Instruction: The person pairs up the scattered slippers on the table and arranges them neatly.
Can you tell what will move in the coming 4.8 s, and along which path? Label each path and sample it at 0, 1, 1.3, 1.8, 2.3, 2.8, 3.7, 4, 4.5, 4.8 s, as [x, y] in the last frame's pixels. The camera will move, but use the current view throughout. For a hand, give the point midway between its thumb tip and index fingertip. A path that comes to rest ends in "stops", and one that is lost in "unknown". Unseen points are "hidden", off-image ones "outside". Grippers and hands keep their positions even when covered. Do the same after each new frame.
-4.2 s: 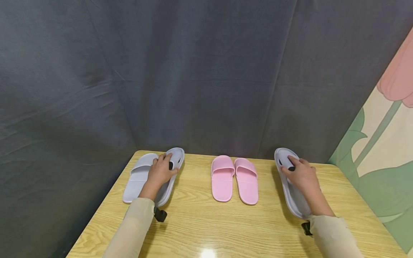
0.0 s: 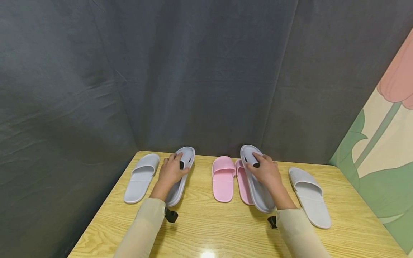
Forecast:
blue-gray thick-soled slipper: [180, 176] [181, 177] [182, 177] [185, 177] [187, 176] [190, 175] [191, 175] stops
blue-gray thick-soled slipper: [257, 178] [251, 179] [249, 178] [246, 178] [242, 178] [239, 178] [232, 177] [229, 178] [226, 177] [223, 177]
left hand: [190, 160] [192, 161] [193, 160] [195, 160] [197, 159] [199, 158] [201, 158] stops
right hand: [256, 158] [250, 158] [248, 158] [244, 158] [241, 158] [237, 158] [230, 157] [227, 157] [224, 157] [222, 157]

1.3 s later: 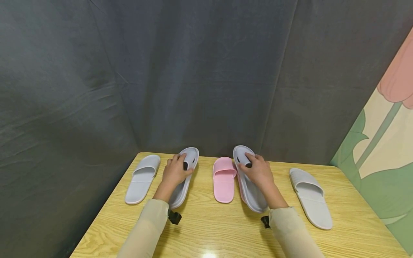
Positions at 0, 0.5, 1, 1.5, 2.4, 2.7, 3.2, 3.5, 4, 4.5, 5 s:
blue-gray thick-soled slipper: [183, 178] [186, 178] [187, 177] [190, 176] [192, 176] [193, 176] [194, 176] [195, 176] [194, 177] [192, 176] [189, 177]
blue-gray thick-soled slipper: [250, 178] [247, 178] [243, 178] [239, 179] [233, 178] [230, 178] [226, 177] [224, 177] [221, 177] [216, 177] [212, 177]
left hand: [194, 161] [196, 161] [197, 160] [200, 159] [201, 159] [202, 159] [204, 159] [204, 159] [202, 159] [200, 158] [197, 159]
right hand: [248, 159] [245, 159] [241, 159] [237, 159] [230, 158] [228, 158] [225, 157] [223, 157] [219, 157] [215, 157] [211, 156]

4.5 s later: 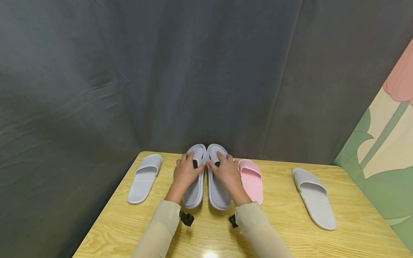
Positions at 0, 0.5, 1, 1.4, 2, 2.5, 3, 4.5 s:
blue-gray thick-soled slipper: [195, 176] [192, 177] [187, 178] [184, 179] [182, 179] [181, 180] stops
blue-gray thick-soled slipper: [219, 177] [215, 177] [210, 178] [206, 178] [203, 179] [201, 180] [199, 180] [198, 182]
left hand: [203, 158] [200, 159] [195, 159] [192, 161] [190, 161] stops
right hand: [218, 157] [214, 156] [209, 157] [205, 158] [203, 160] [202, 161] [201, 161] [199, 164]

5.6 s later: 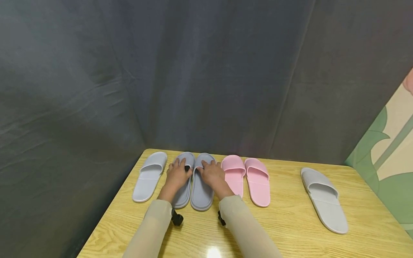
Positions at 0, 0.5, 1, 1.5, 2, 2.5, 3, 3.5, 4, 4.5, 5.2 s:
left hand: [193, 164] [193, 164] [193, 163] [192, 163] [191, 160] [188, 160] [185, 160] [180, 161] [178, 161] [174, 160] [170, 159]
right hand: [204, 164] [205, 164] [206, 165] [207, 166] [211, 163] [217, 162] [222, 161] [230, 162] [239, 162] [248, 163] [265, 164]

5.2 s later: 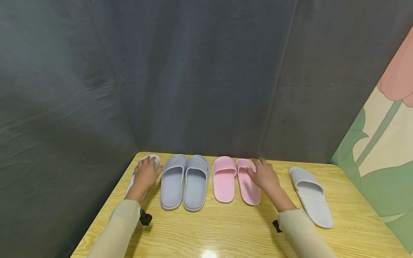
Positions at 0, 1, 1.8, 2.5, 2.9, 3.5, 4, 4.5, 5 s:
right hand: [255, 164] [276, 168] [291, 172] [301, 174] stops

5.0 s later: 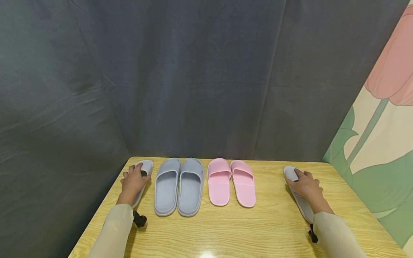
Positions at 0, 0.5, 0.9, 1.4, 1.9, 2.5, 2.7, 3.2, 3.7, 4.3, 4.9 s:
light gray slipper: [137, 184] [137, 182] [137, 181] [136, 181] [140, 181] [144, 181] [146, 181] [151, 182] [155, 182] [161, 182] [169, 182]
light gray slipper: [304, 196] [305, 195] [306, 194] [305, 193] [304, 193] [304, 193] [303, 193] [301, 193] [299, 193] [297, 193] [294, 193]
left hand: [149, 169] [150, 167] [150, 165] [150, 164] [154, 163] [157, 163] [160, 163] [164, 163] [167, 163] [173, 162] [181, 163]
right hand: [297, 174] [299, 173] [299, 172] [298, 171] [297, 170] [296, 170] [296, 170] [294, 170] [292, 169] [290, 169] [287, 170]

